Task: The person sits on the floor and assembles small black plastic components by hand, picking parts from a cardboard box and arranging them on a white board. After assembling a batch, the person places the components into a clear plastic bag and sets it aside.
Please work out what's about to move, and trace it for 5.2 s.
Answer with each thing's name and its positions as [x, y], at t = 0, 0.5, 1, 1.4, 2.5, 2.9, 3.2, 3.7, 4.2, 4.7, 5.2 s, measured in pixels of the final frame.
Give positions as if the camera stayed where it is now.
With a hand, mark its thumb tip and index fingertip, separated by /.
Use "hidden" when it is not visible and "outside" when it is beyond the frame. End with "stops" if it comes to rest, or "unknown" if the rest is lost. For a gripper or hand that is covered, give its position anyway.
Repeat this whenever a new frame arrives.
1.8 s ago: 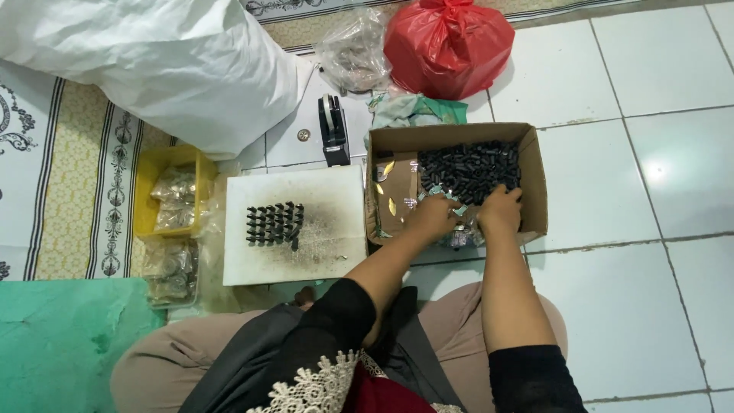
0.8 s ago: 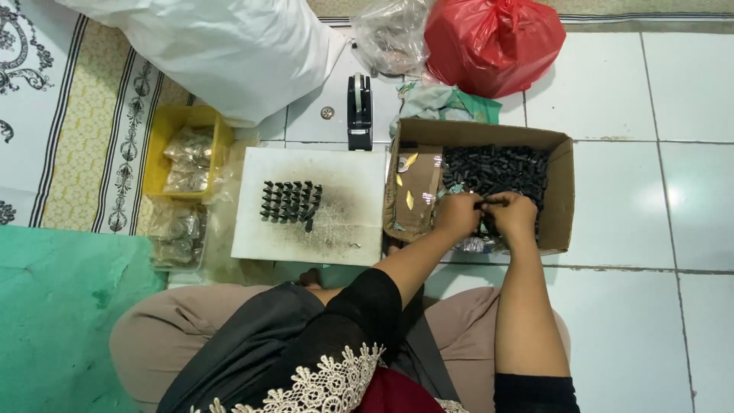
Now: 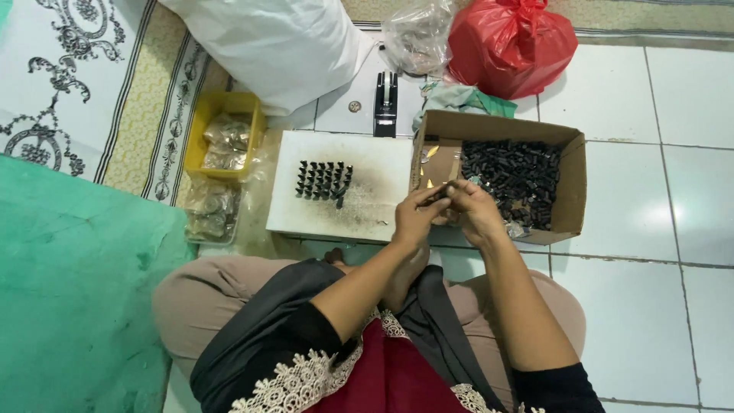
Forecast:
small black plastic component: [442, 192] [371, 230] [364, 248] [380, 255] [374, 252] [376, 235] [376, 235] [366, 238] [379, 262] [418, 227] [426, 234]
left hand: [451, 198]/[443, 186] [376, 232]/[372, 225] [372, 249]/[370, 243] [381, 258]/[381, 250] [378, 255]/[377, 247] [378, 240]/[375, 230] [381, 240]/[372, 233] [366, 239]/[360, 235] [375, 266]/[374, 257] [422, 237]/[417, 226] [431, 243]/[424, 234]
right hand: [445, 190]/[447, 184] [377, 227]/[379, 222] [463, 192]/[461, 187] [486, 209]/[483, 215] [468, 191]/[473, 183] [406, 224]/[408, 216] [381, 234]/[381, 223] [375, 236]/[367, 229] [381, 268]/[378, 258] [426, 233]/[420, 223] [431, 242]/[430, 231]

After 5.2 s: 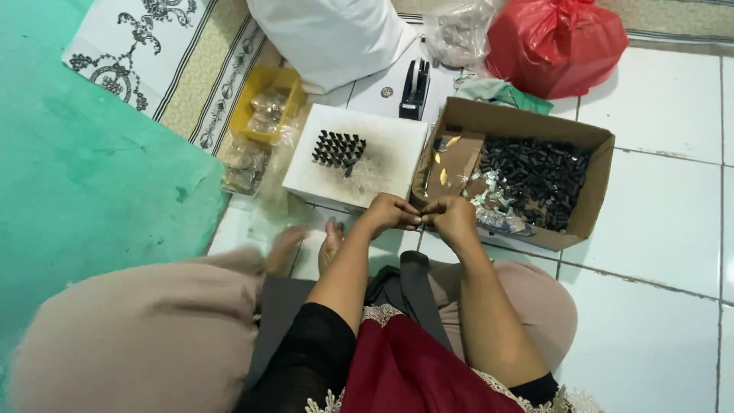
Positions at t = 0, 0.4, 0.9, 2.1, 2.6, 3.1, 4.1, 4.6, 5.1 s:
small black plastic component: [420, 215] [397, 206] [378, 198] [360, 171] stops
small black plastic component: hidden hidden hidden hidden hidden hidden hidden [491, 185] [408, 220]
left hand: [420, 222]/[417, 213] [395, 214]/[396, 206] [379, 203]/[378, 199] [355, 187]/[355, 183] [373, 185]/[377, 179] [470, 193]/[473, 189] [471, 210]/[473, 213] [459, 193]/[472, 173] [403, 224]/[401, 219]
right hand: [422, 222]/[424, 211] [399, 210]/[402, 201] [381, 197]/[380, 190] [361, 174]/[363, 164] [403, 183]/[403, 173] [517, 213]/[519, 207] [517, 200]/[517, 202] [487, 192]/[491, 184] [413, 227]/[416, 218]

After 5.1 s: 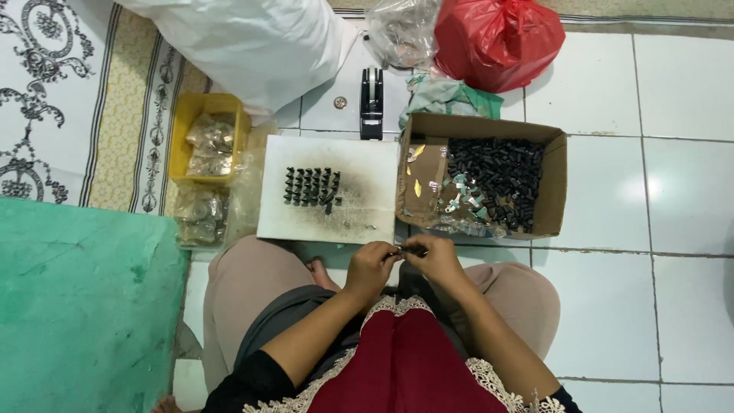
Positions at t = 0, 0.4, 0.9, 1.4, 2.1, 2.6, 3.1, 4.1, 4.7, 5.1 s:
small black plastic component: [400, 250] [372, 242] [349, 230] [341, 229] [327, 188] [322, 185] [331, 187] [330, 194] stops
small clear plastic bag: hidden hidden hidden hidden hidden hidden [250, 179] [240, 201] [362, 270] [329, 267]
left hand: [398, 255]/[395, 252] [377, 244]/[374, 245] [359, 236]/[355, 231] [354, 235]/[349, 230] [314, 203]/[310, 196] [243, 186]/[235, 175] [250, 189]/[231, 181] [243, 194]/[239, 196] [360, 270]/[352, 261] [380, 288]/[361, 284]
right hand: [406, 255]/[406, 244] [380, 240]/[385, 240] [365, 223]/[367, 221] [354, 226]/[354, 225] [343, 197]/[344, 190] [340, 193]/[339, 186] [352, 197]/[350, 187] [390, 217]/[392, 204] [379, 264]/[376, 260] [371, 284]/[371, 259]

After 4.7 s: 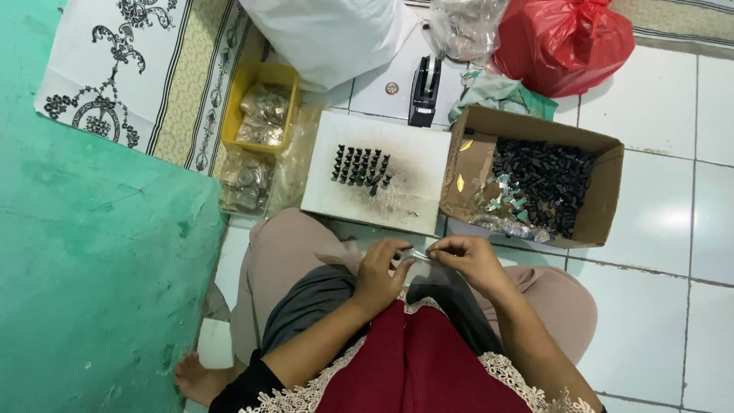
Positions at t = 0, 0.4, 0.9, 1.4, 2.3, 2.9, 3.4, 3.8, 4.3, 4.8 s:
small clear plastic bag: [415, 257] [379, 250] [383, 251] [397, 258] [388, 241] [355, 223] [364, 215] [370, 210] [370, 214] [371, 216]
left hand: [414, 257]/[407, 247] [428, 277]/[408, 271] [421, 271]/[411, 264] [386, 260]/[381, 246] [376, 257]/[370, 235] [338, 234]/[343, 232] [350, 229]/[354, 228] [359, 225]/[356, 221] [357, 232]/[356, 225] [356, 232]/[357, 224]
right hand: [432, 254]/[429, 249] [420, 272]/[421, 248] [427, 262]/[421, 256] [410, 262]/[388, 235] [391, 259]/[386, 222] [384, 203]/[388, 188] [383, 192]/[388, 169] [369, 215]/[368, 198] [390, 175]/[385, 159] [382, 174]/[379, 159]

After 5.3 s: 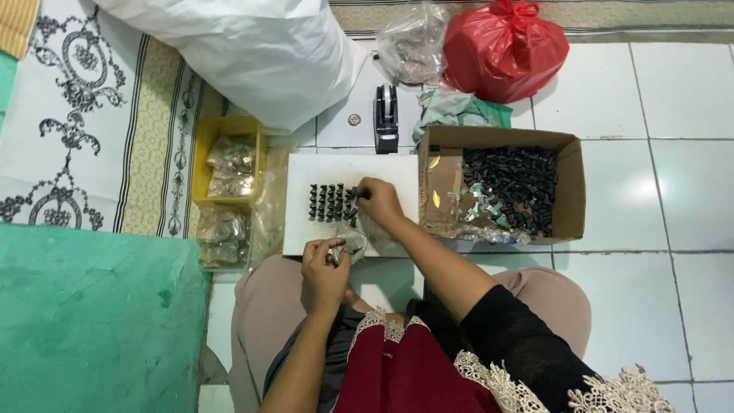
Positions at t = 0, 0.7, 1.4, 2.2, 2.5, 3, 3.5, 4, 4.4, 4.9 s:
small clear plastic bag: [350, 241] [334, 239] [341, 247] [339, 240] [339, 241] [340, 238] [341, 234] [326, 240] [334, 235] [330, 246]
left hand: [343, 256]/[342, 246] [332, 249]/[327, 234] [332, 264]/[327, 248] [334, 257]/[332, 245] [335, 258]/[333, 247] [336, 254]/[333, 243] [346, 247]/[333, 232] [333, 243]/[323, 227] [333, 252]/[325, 235] [331, 263]/[322, 248]
right hand: [361, 201]/[359, 193] [337, 235]/[325, 232] [346, 209]/[342, 196] [353, 215]/[346, 208] [353, 220]/[349, 210] [358, 224]/[354, 212] [360, 210]/[360, 201] [331, 234]/[323, 227] [348, 191]/[341, 183] [348, 219]/[340, 204]

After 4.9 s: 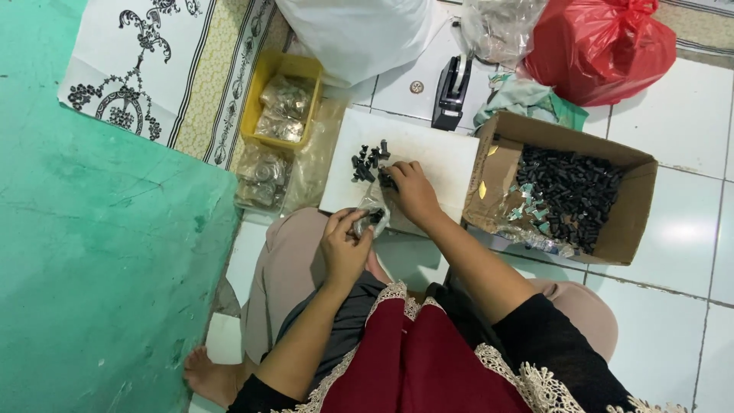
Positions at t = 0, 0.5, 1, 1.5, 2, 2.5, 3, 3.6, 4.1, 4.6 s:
small clear plastic bag: [373, 212] [376, 211] [384, 212] [381, 206] [376, 208] [374, 206] [381, 218] [382, 218] [387, 205] [384, 207]
batch of assembled black plastic components: [370, 164] [370, 164] [370, 164] [370, 164] [370, 164] [370, 164] [364, 165] [390, 171] [388, 164] [390, 161]
left hand: [370, 229]/[364, 213] [370, 225]/[365, 210] [376, 223]/[378, 213] [371, 217]/[373, 205] [379, 218]/[373, 196] [371, 218]/[363, 201] [376, 231]/[374, 215] [377, 231]/[376, 215] [386, 215]/[377, 198] [391, 213]/[384, 196]
right hand: [391, 190]/[387, 172] [406, 198]/[398, 182] [405, 198]/[403, 185] [413, 191]/[415, 178] [392, 209]/[385, 199] [382, 176]/[375, 164] [356, 185]/[347, 167] [392, 175]/[379, 166] [396, 185]/[393, 164] [392, 211]/[384, 202]

